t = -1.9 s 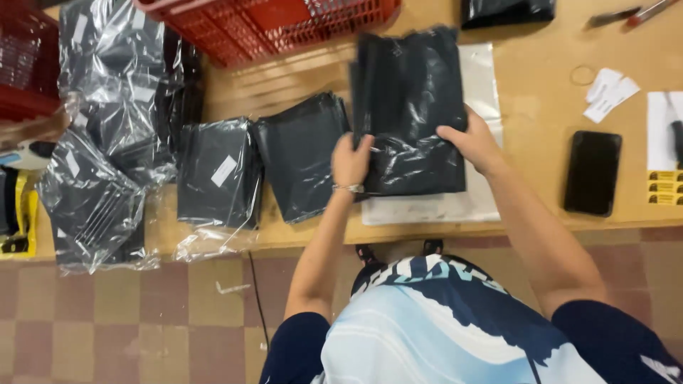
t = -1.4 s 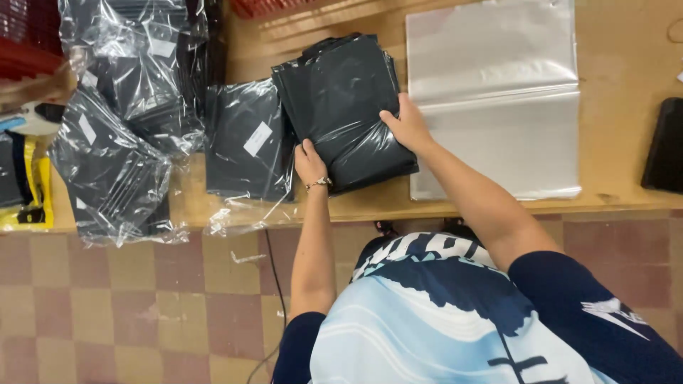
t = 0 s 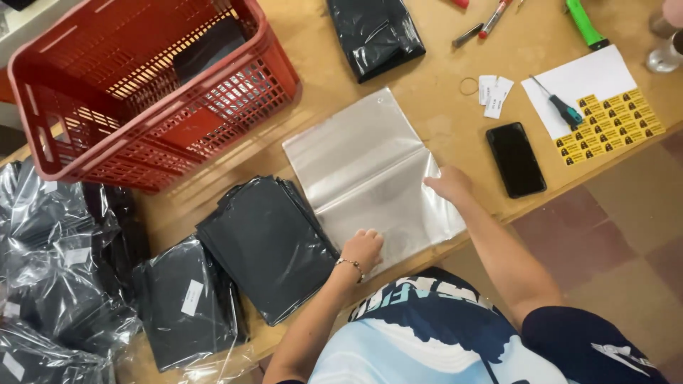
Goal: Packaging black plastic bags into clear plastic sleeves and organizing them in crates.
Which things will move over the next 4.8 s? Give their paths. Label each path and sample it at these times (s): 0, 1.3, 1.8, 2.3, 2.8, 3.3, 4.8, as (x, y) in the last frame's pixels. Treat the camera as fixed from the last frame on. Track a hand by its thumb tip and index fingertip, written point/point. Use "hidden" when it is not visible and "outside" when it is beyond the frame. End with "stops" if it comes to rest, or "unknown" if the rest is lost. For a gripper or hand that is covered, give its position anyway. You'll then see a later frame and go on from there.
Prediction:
clear plastic sleeve: (390, 208) (450, 126) (378, 206) (255, 232) (263, 243) (251, 248) (250, 174)
left hand: (380, 261)/(377, 245) (377, 133)/(377, 137) (356, 230)/(354, 240) (306, 241)/(303, 248) (277, 283)/(273, 285) (226, 305)/(223, 304) (247, 214)/(249, 218)
right hand: (420, 183)/(436, 178) (364, 221)/(362, 199) (396, 134)/(406, 111) (322, 248)/(313, 231) (336, 212)/(332, 215) (350, 198)/(349, 194) (303, 158)/(306, 157)

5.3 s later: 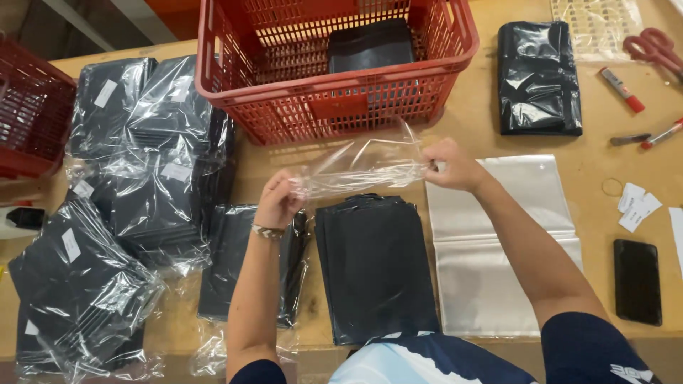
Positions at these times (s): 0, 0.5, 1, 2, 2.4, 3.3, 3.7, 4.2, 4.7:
clear plastic sleeve: (361, 165) (369, 170) (368, 177) (366, 183) (365, 179) (368, 181) (366, 189) (365, 203) (365, 250)
left hand: (293, 180)/(295, 185) (316, 222)/(324, 213) (337, 224)/(339, 221) (324, 237)/(326, 243) (338, 228)/(328, 230) (358, 213)/(329, 231) (362, 223)/(349, 229) (312, 244)/(312, 243) (320, 316)/(322, 306)
right hand: (423, 172)/(428, 169) (414, 214)/(409, 207) (411, 214)/(410, 208) (419, 216)/(418, 217) (416, 210)/(418, 223) (409, 220)/(419, 231) (406, 218)/(415, 228) (422, 226)/(422, 216) (427, 286)/(423, 283)

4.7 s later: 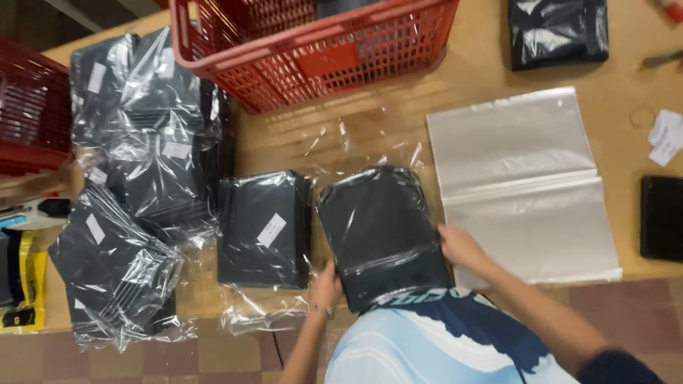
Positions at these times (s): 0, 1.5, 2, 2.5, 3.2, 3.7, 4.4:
stack of folded black plastic bags: (382, 237) (370, 167) stops
clear plastic sleeve: (376, 208) hidden (405, 166) stops
small white paper label: (668, 143) (668, 143) (668, 143) outside outside outside outside
bunch of white paper labels: (665, 128) (665, 128) (665, 128) (665, 128) (665, 128) (680, 120) (681, 122)
right hand: (440, 239)/(437, 236) (561, 181)/(558, 168) (650, 145)/(679, 131) outside outside outside outside

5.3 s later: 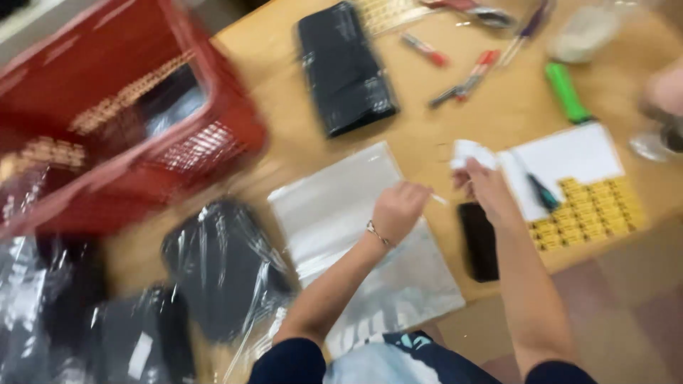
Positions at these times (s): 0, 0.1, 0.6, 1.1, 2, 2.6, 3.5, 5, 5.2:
stack of folded black plastic bags: (224, 269) (224, 269) (224, 269) (224, 269) (242, 255) (139, 321) (145, 331) stops
clear plastic sleeve: (231, 279) (231, 279) (226, 288) (230, 283) (264, 253) (162, 319) (152, 334) stops
small white paper label: (437, 197) (409, 228) (302, 336) (232, 334) (194, 262) (81, 334) hidden hidden hidden
stack of folded black plastic bags: (171, 101) (171, 101) (171, 101) (171, 101) (171, 101) (171, 101) (171, 101) (174, 103) (123, 85)
red plastic crate: (123, 117) (123, 117) (123, 117) (123, 117) (123, 117) (123, 117) (134, 112) (110, 108) (102, 110)
left hand: (421, 195)/(431, 189) (400, 234)/(405, 234) (259, 347)/(248, 332) (217, 371)/(212, 375) (205, 332)/(216, 322) outside (107, 152)/(96, 143) (129, 94)/(121, 95) (66, 57)/(62, 56)
right hand: (469, 160)/(453, 173) (417, 209)/(406, 215) (305, 337)/(305, 335) (234, 337)/(236, 319) (234, 276)/(270, 255) (139, 375)/(156, 356) (194, 162)/(166, 140) (156, 149)/(155, 142) (148, 160)/(149, 141)

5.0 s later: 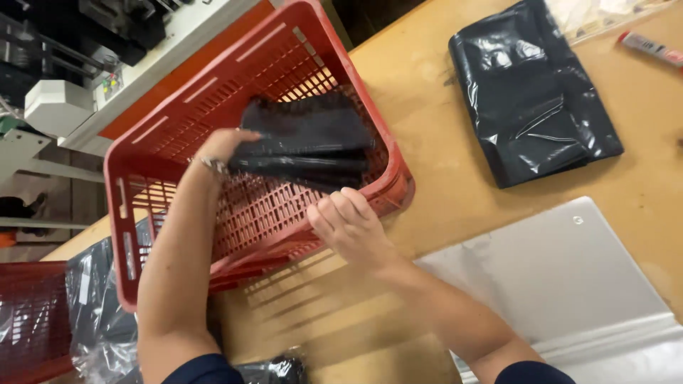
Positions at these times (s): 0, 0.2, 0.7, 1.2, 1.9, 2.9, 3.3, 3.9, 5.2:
stack of folded black plastic bags: (304, 141) (262, 131) (229, 360) (377, 364) outside outside (386, 369) outside (391, 380)
red plastic crate: (256, 160) (249, 172) outside stops
left hand: (266, 136)/(254, 136) (218, 105)/(211, 103) outside outside outside outside outside outside (355, 379)/(340, 366)
right hand: (316, 216)/(311, 206) (303, 229)/(307, 206) (340, 301)/(289, 310) (397, 350)/(407, 325) outside outside outside/(460, 383) outside outside

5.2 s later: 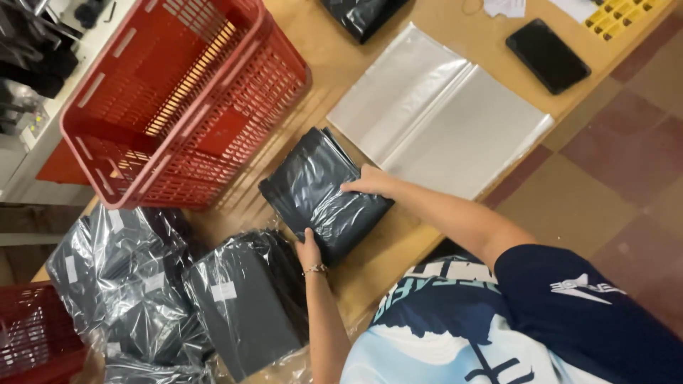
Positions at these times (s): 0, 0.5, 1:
stack of folded black plastic bags: (326, 195) (322, 185) (333, 144)
left hand: (308, 220)/(300, 230) (315, 214)/(308, 219) (323, 189)/(309, 188)
right hand: (335, 188)/(362, 171) (326, 166)/(342, 149) (345, 130)/(350, 107)

